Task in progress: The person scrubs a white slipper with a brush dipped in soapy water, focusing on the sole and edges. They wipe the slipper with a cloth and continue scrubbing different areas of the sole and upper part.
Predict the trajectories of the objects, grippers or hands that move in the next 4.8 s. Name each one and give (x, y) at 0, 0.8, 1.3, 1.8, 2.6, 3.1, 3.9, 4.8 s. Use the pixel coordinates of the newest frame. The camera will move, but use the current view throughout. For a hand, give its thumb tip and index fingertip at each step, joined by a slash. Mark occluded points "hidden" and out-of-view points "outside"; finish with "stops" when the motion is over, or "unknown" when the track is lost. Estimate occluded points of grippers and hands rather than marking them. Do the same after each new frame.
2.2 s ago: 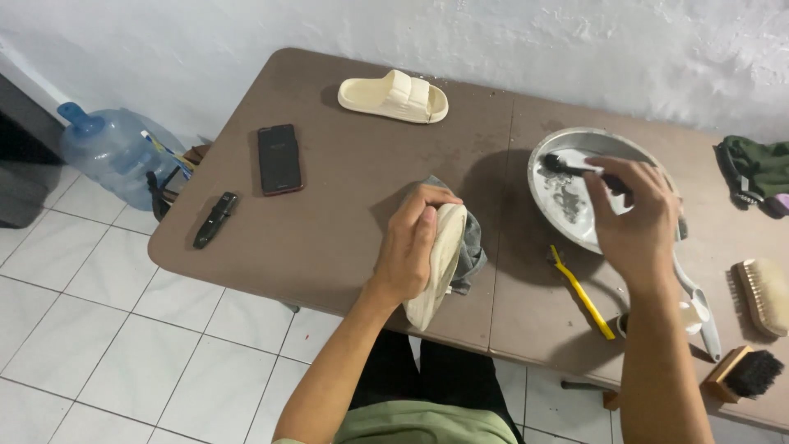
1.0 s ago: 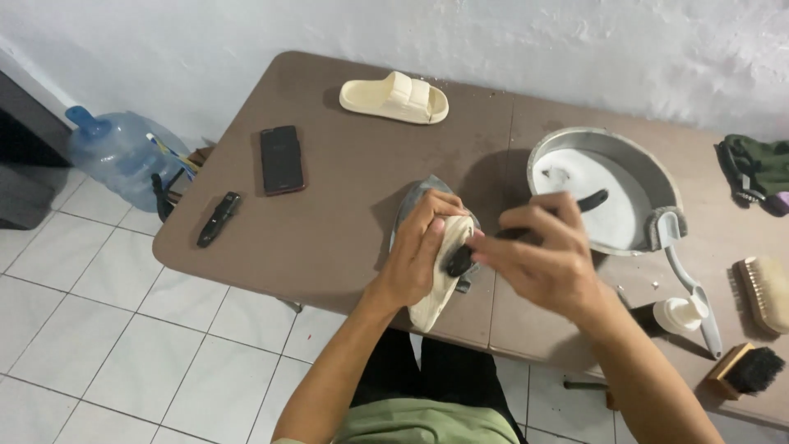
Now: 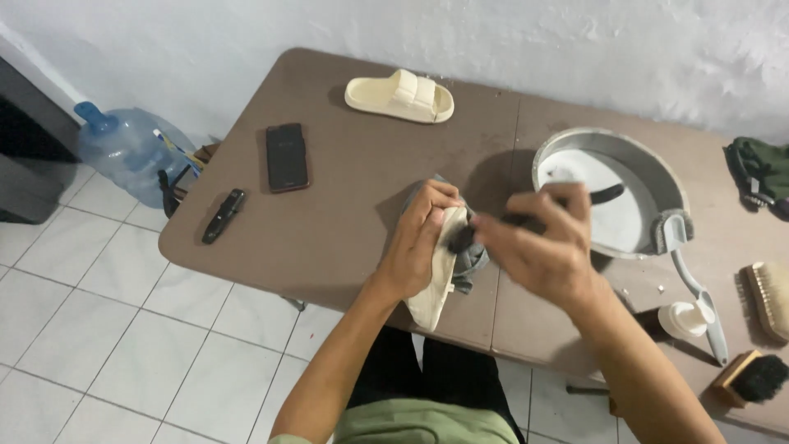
cream white slipper: (438, 271) (438, 269) (431, 269) (422, 272) (383, 246) (410, 294) (380, 235) (385, 259)
black long-handled scrub brush: (528, 222) (521, 222) (499, 219) (499, 212) (492, 232) (439, 197) (407, 250) (485, 198)
gray cloth: (471, 255) (471, 255) (471, 255) (471, 255) (441, 229) (410, 232) (377, 259) (449, 262)
left hand: (433, 209)/(458, 209) (438, 208)/(458, 204) (409, 211)/(448, 204) (395, 212)/(436, 212) (349, 186)/(383, 180) (396, 205)/(418, 208) (346, 200)/(382, 196) (323, 196)/(380, 189)
right hand: (484, 235)/(476, 231) (482, 236)/(474, 244) (462, 229)/(456, 220) (458, 225)/(459, 218) (474, 228)/(481, 219) (420, 182)/(430, 170) (396, 242)/(396, 228) (469, 210)/(488, 180)

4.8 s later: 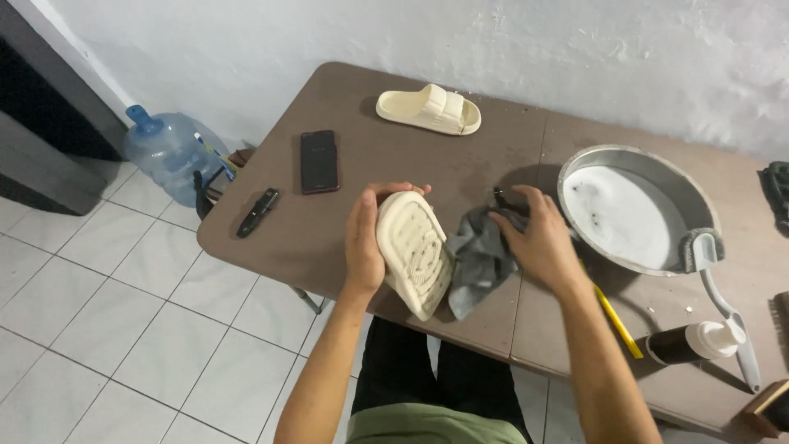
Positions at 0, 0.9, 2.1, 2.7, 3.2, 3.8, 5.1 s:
cream white slipper: (415, 254) (462, 244) (469, 269) (471, 270) (471, 272) (476, 268) (476, 265)
black long-handled scrub brush: (510, 205) (616, 187) (547, 230) (540, 237) (546, 231) (523, 258) (560, 216)
gray cloth: (478, 258) (513, 257) stops
left hand: (362, 191)/(414, 189) (440, 193)/(481, 193) (475, 232)/(488, 235) (481, 233)/(492, 244) (475, 237)/(480, 251) (479, 231)/(493, 234) (476, 231)/(489, 234)
right hand: (494, 215)/(515, 188) (611, 192)/(609, 177) (517, 242)/(509, 235) (514, 251)/(502, 251) (516, 247)/(505, 246) (500, 266)/(489, 269) (528, 227)/(517, 221)

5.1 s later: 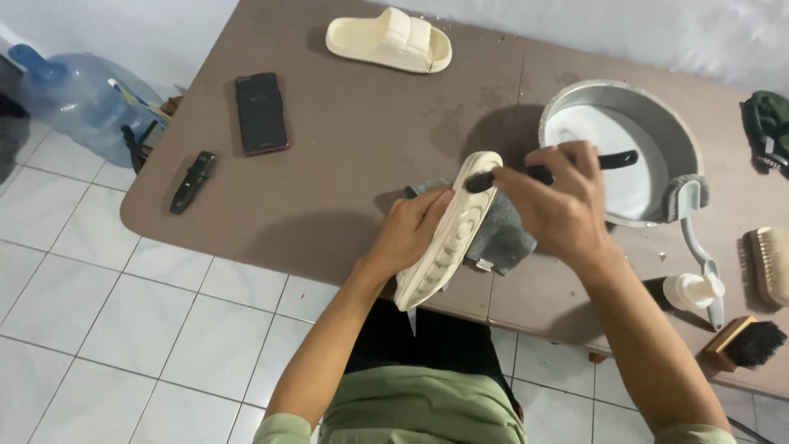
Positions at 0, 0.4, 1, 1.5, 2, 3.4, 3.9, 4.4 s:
cream white slipper: (450, 232) (438, 228) (424, 192) (440, 258) (424, 233) (436, 249) (430, 252) (401, 242)
black long-handled scrub brush: (542, 171) (467, 230) (494, 274) (469, 123) (605, 145) (516, 185) (460, 234) (490, 157)
gray cloth: (497, 237) (497, 237) (474, 233) (468, 177) (425, 175) (425, 175) (425, 175) (468, 170)
left hand: (448, 194)/(463, 195) (425, 182)/(441, 187) (382, 162)/(395, 155) (441, 238)/(451, 225) (388, 189)/(419, 186) (432, 201)/(450, 207) (421, 197)/(435, 198) (379, 185)/(399, 202)
right hand: (506, 186)/(495, 179) (444, 243)/(437, 242) (463, 254)/(487, 259) (455, 129)/(476, 124) (605, 150)/(603, 137) (483, 199)/(472, 199) (456, 248)/(443, 251) (476, 176)/(491, 141)

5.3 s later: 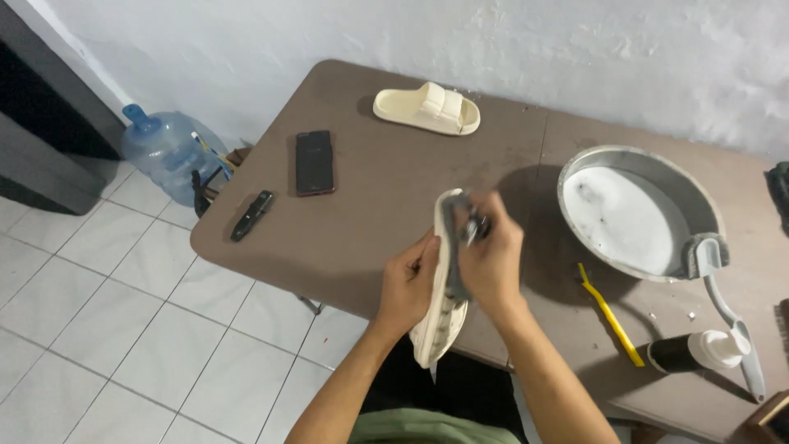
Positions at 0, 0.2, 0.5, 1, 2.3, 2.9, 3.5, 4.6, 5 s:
cream white slipper: (441, 284) (438, 283) (443, 279) (416, 242) (460, 254) (462, 259) (459, 261) (452, 262) (462, 263)
black long-handled scrub brush: (475, 226) (455, 252) (480, 168) (615, 216) (550, 195) (556, 196) (524, 231) (521, 220) (541, 225)
gray cloth: (457, 247) (435, 254) (465, 192) (485, 207) stops
left hand: (436, 242)/(443, 218) (425, 241)/(435, 226) (431, 251)/(443, 270) (406, 257)/(399, 201) (429, 218)/(459, 206) (435, 224)/(472, 208) (425, 221)/(463, 207) (410, 229)/(447, 212) (436, 232)/(468, 216)
right hand: (458, 211)/(467, 210) (440, 239)/(447, 232) (473, 176)/(482, 167) (636, 227)/(610, 211) (501, 208)/(501, 201) (512, 213)/(507, 212) (487, 248)/(478, 248) (492, 220)/(487, 217) (509, 206)/(507, 197)

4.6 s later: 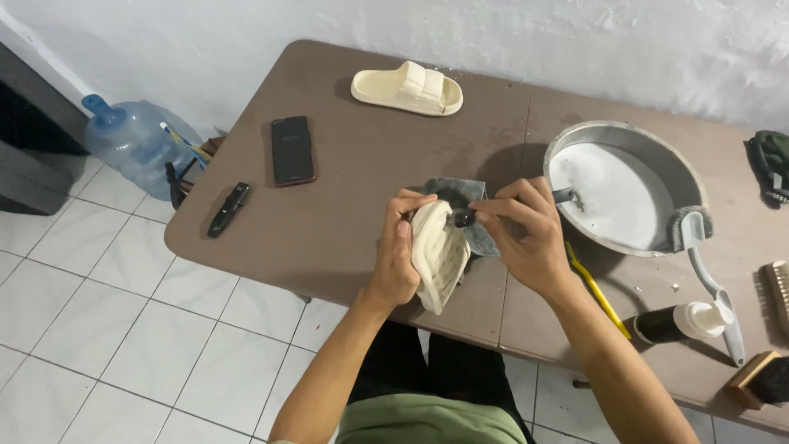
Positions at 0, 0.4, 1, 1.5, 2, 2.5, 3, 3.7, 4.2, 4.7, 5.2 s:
cream white slipper: (439, 255) (448, 256) (450, 254) (437, 252) (393, 239) (412, 263) (421, 261) (402, 232) (400, 251) (410, 255) (422, 250)
black long-handled scrub brush: (508, 207) (528, 211) (531, 198) (489, 230) (514, 227) (453, 165) (446, 165) (429, 262) (442, 179) (604, 186) (598, 169)
gray cloth: (469, 207) (469, 207) (469, 207) (469, 207) (460, 218) (418, 196) (435, 234) (409, 297) (435, 260) (466, 239) (466, 239)
left hand: (393, 224)/(431, 203) (420, 226)/(453, 207) (416, 219)/(450, 200) (406, 215)/(437, 196) (346, 191)/(382, 173) (397, 213)/(424, 196) (398, 241)/(405, 180) (373, 230)/(391, 172) (365, 212)/(397, 163) (359, 181)/(416, 165) (385, 185)/(427, 179)
right hand: (478, 209)/(473, 206) (495, 193)/(492, 184) (508, 185)/(504, 177) (464, 213)/(460, 213) (485, 221)/(496, 223) (423, 159)/(436, 166) (427, 186)/(449, 158) (409, 247)/(419, 254) (442, 196)/(449, 166) (628, 198)/(610, 176) (595, 171)/(593, 158)

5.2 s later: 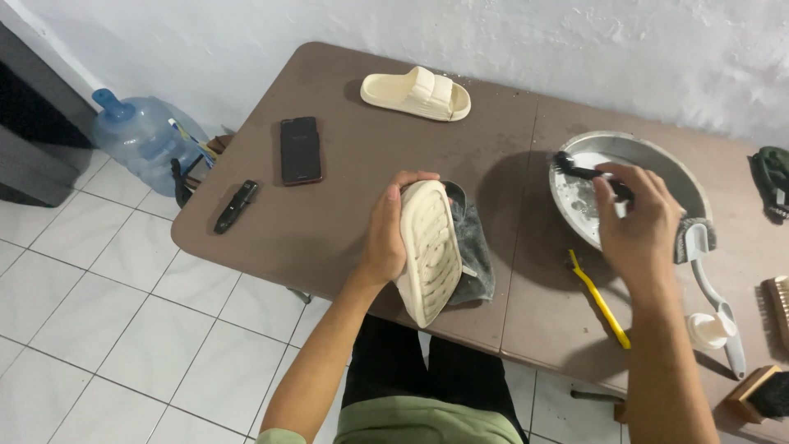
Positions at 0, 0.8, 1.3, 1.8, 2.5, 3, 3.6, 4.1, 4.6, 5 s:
cream white slipper: (429, 252) (453, 262) (456, 270) (461, 269) (465, 266) (466, 257) (451, 258) (459, 257) (466, 271) (467, 271)
black long-handled scrub brush: (604, 179) (494, 221) (488, 239) (499, 228) (521, 238) (519, 240) (621, 217) (574, 206) (513, 214) (510, 227)
left hand: (395, 187)/(436, 182) (417, 213)/(460, 194) (413, 222)/(454, 199) (426, 223)/(467, 198) (427, 212)/(470, 196) (433, 192)/(476, 181) (451, 175)/(495, 215) (477, 173)/(504, 221) (467, 187)/(493, 208) (454, 183)/(486, 196)
right hand: (601, 181)/(599, 168) (485, 214)/(485, 213) (480, 230)/(482, 231) (490, 220)/(489, 222) (490, 237)/(492, 241) (488, 243)/(484, 247) (629, 222)/(617, 210) (551, 207)/(550, 196) (507, 207)/(502, 204) (503, 224)/(501, 217)

